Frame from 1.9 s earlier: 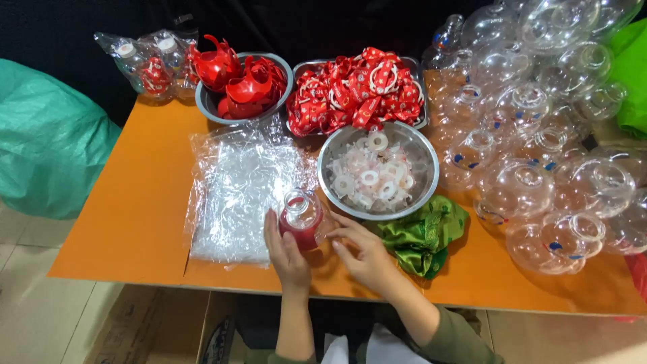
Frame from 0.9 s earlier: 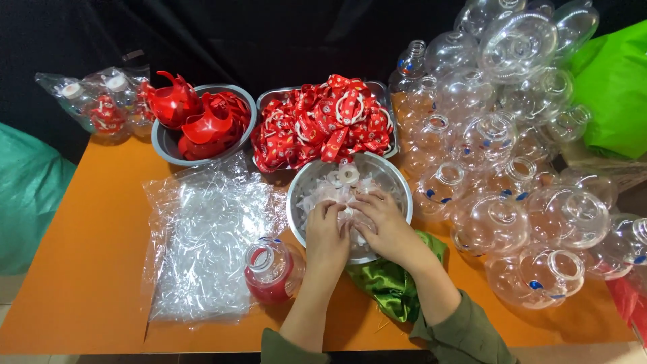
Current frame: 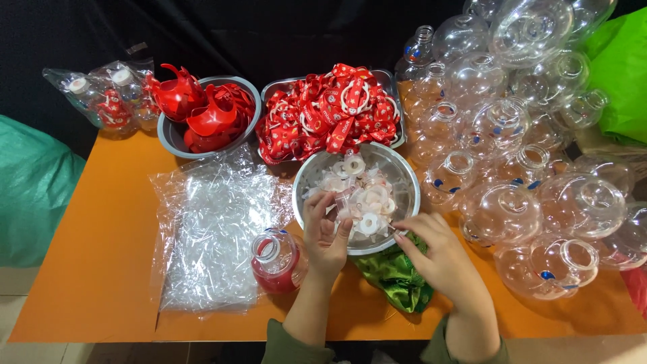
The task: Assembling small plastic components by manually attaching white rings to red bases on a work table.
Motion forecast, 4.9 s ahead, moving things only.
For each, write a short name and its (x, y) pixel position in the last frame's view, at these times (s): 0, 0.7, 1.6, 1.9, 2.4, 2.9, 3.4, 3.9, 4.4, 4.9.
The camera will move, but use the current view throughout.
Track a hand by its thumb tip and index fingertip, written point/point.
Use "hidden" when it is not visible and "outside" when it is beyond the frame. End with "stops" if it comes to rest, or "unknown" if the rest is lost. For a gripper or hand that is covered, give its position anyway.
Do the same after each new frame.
translucent plastic insert with white ring: (337, 209) (340, 213) (344, 224) (337, 222) (365, 239) (341, 230) (331, 218) (343, 217) stops
green satin cloth: (398, 274) (400, 271) (398, 274) (387, 271) (393, 260) (370, 269) (395, 272) (383, 277) (376, 275) (374, 274)
left hand: (349, 220)/(330, 195) (350, 221)/(339, 199) (353, 227)/(344, 200) (344, 218)/(335, 195) (384, 249)/(361, 227) (351, 243)/(325, 224) (337, 230)/(318, 215) (345, 229)/(330, 218) (349, 224)/(331, 200) (339, 227)/(332, 199)
right hand: (397, 237)/(394, 226) (408, 246)/(431, 225) (398, 213)/(408, 227) (376, 223)/(377, 209) (411, 220)/(419, 202) (365, 230)/(366, 201) (419, 214)/(409, 211) (372, 217)/(370, 223) (366, 230)/(358, 211) (365, 227)/(352, 215)

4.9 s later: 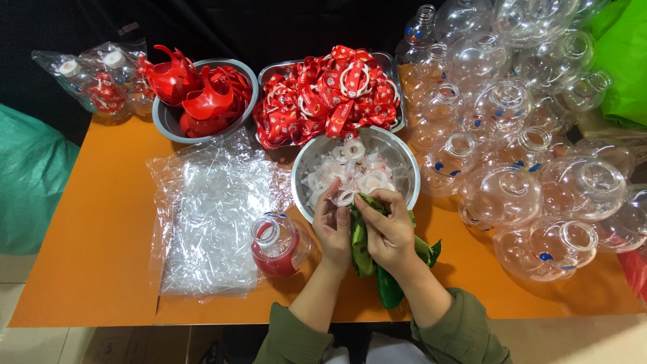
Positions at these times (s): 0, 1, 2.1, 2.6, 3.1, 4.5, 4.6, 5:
left hand: (340, 209)/(333, 181) (349, 214)/(339, 182) (343, 207)/(338, 177) (339, 211)/(337, 189) (329, 213)/(334, 197) (328, 212)/(340, 181) (337, 210)/(339, 174) (325, 204)/(336, 179)
right hand: (367, 209)/(353, 197) (375, 211)/(363, 202) (365, 210)/(360, 193) (358, 213)/(347, 204) (359, 216)/(342, 211) (370, 211)/(356, 200) (365, 212)/(352, 202) (361, 212)/(348, 203)

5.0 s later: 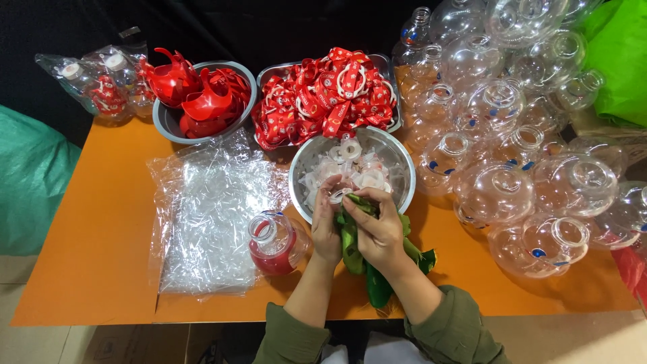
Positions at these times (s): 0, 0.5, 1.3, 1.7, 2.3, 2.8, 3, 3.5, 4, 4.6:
left hand: (321, 202)/(332, 178) (328, 202)/(338, 180) (333, 204)/(340, 175) (335, 202)/(326, 169) (343, 207)/(348, 192) (324, 203)/(344, 173) (334, 209)/(356, 180) (318, 209)/(329, 168) (332, 211)/(335, 178) (328, 204)/(336, 177)
right hand: (356, 209)/(342, 200) (365, 204)/(354, 196) (367, 202)/(359, 193) (363, 205)/(351, 196) (369, 202)/(357, 193) (363, 209)/(350, 203) (366, 205)/(352, 197) (361, 205)/(349, 198) (360, 207)/(345, 201) (363, 204)/(354, 196)

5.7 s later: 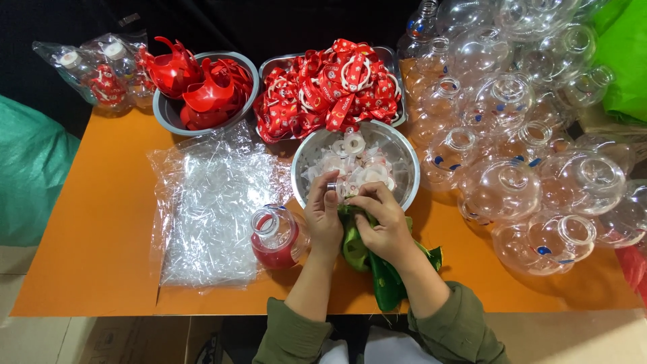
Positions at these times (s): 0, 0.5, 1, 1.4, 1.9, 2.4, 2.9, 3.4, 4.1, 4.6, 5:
translucent plastic insert with white ring: (339, 188) (336, 190) (338, 198) (333, 199) (338, 200) (334, 196) stops
left hand: (330, 191)/(336, 173) (320, 190)/(334, 173) (320, 186)/(340, 184) (313, 186)/(333, 185) (318, 189)/(341, 188) (311, 186)/(337, 185) (311, 188)/(338, 188) (309, 188)/(341, 190) (312, 192)/(340, 197) (307, 194)/(333, 187) (305, 193)/(333, 186)
right hand: (357, 208)/(349, 203) (358, 210)/(345, 201) (357, 208)/(344, 198) (354, 215)/(336, 205) (354, 211)/(340, 193) (356, 210)/(343, 194) (347, 210)/(339, 197) (348, 212)/(330, 200) (357, 206)/(336, 197) (353, 208)/(337, 196) (356, 207)/(342, 194)

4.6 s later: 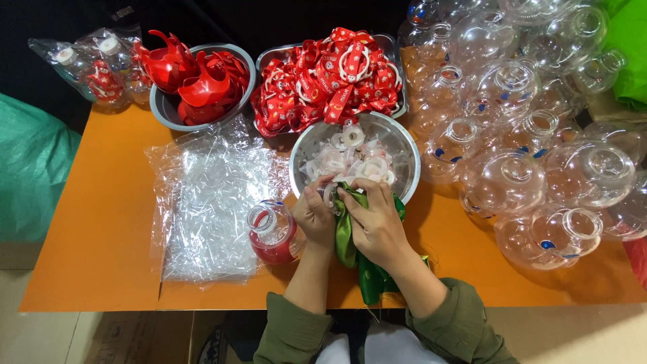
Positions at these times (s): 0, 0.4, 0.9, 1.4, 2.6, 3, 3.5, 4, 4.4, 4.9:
translucent plastic insert with white ring: (332, 193) (330, 195) (331, 195) (331, 193) (331, 187) (334, 179) (331, 187) (329, 189) (332, 194) (325, 189)
left hand: (306, 189)/(332, 181) (303, 188)/(333, 181) (307, 188)/(339, 184) (308, 194)/(327, 173) (341, 202)/(322, 175) (338, 197)/(320, 160) (349, 199)/(320, 161) (325, 196)/(332, 169) (315, 204)/(332, 177) (318, 199)/(324, 175)
right hand: (353, 203)/(336, 190) (356, 202)/(341, 189) (348, 210)/(328, 203) (348, 204)/(333, 199) (349, 202)/(344, 188) (345, 204)/(349, 179) (351, 201)/(340, 184) (349, 205)/(335, 189) (355, 199)/(344, 183) (353, 262)/(355, 242)

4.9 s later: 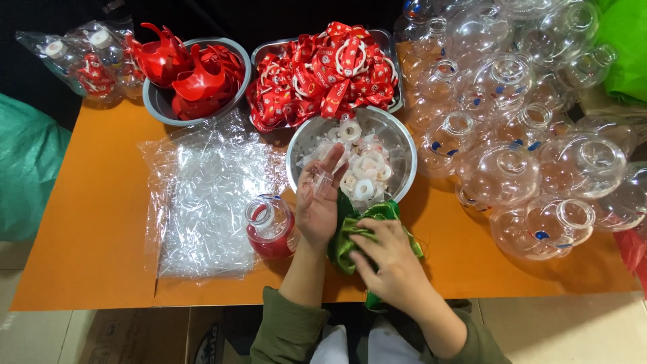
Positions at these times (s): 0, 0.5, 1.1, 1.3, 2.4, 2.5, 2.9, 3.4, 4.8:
green satin cloth: (369, 238) (392, 237) (400, 239) (400, 235) (385, 244) stops
left hand: (316, 193)/(322, 169) (314, 191)/(320, 169) (312, 188)/(319, 166) (307, 187)/(319, 165) (296, 182)/(316, 164) (296, 182)/(316, 164) (297, 182)/(316, 166) (298, 182)/(317, 165) (303, 180)/(322, 160)
right hand: (351, 256)/(353, 236) (376, 244)/(375, 245) (342, 272)/(341, 253) (348, 264)/(353, 247) (358, 178)/(369, 144) (355, 177)/(361, 147) (362, 164)/(359, 147) (372, 146)/(373, 135) (366, 164)/(367, 153)

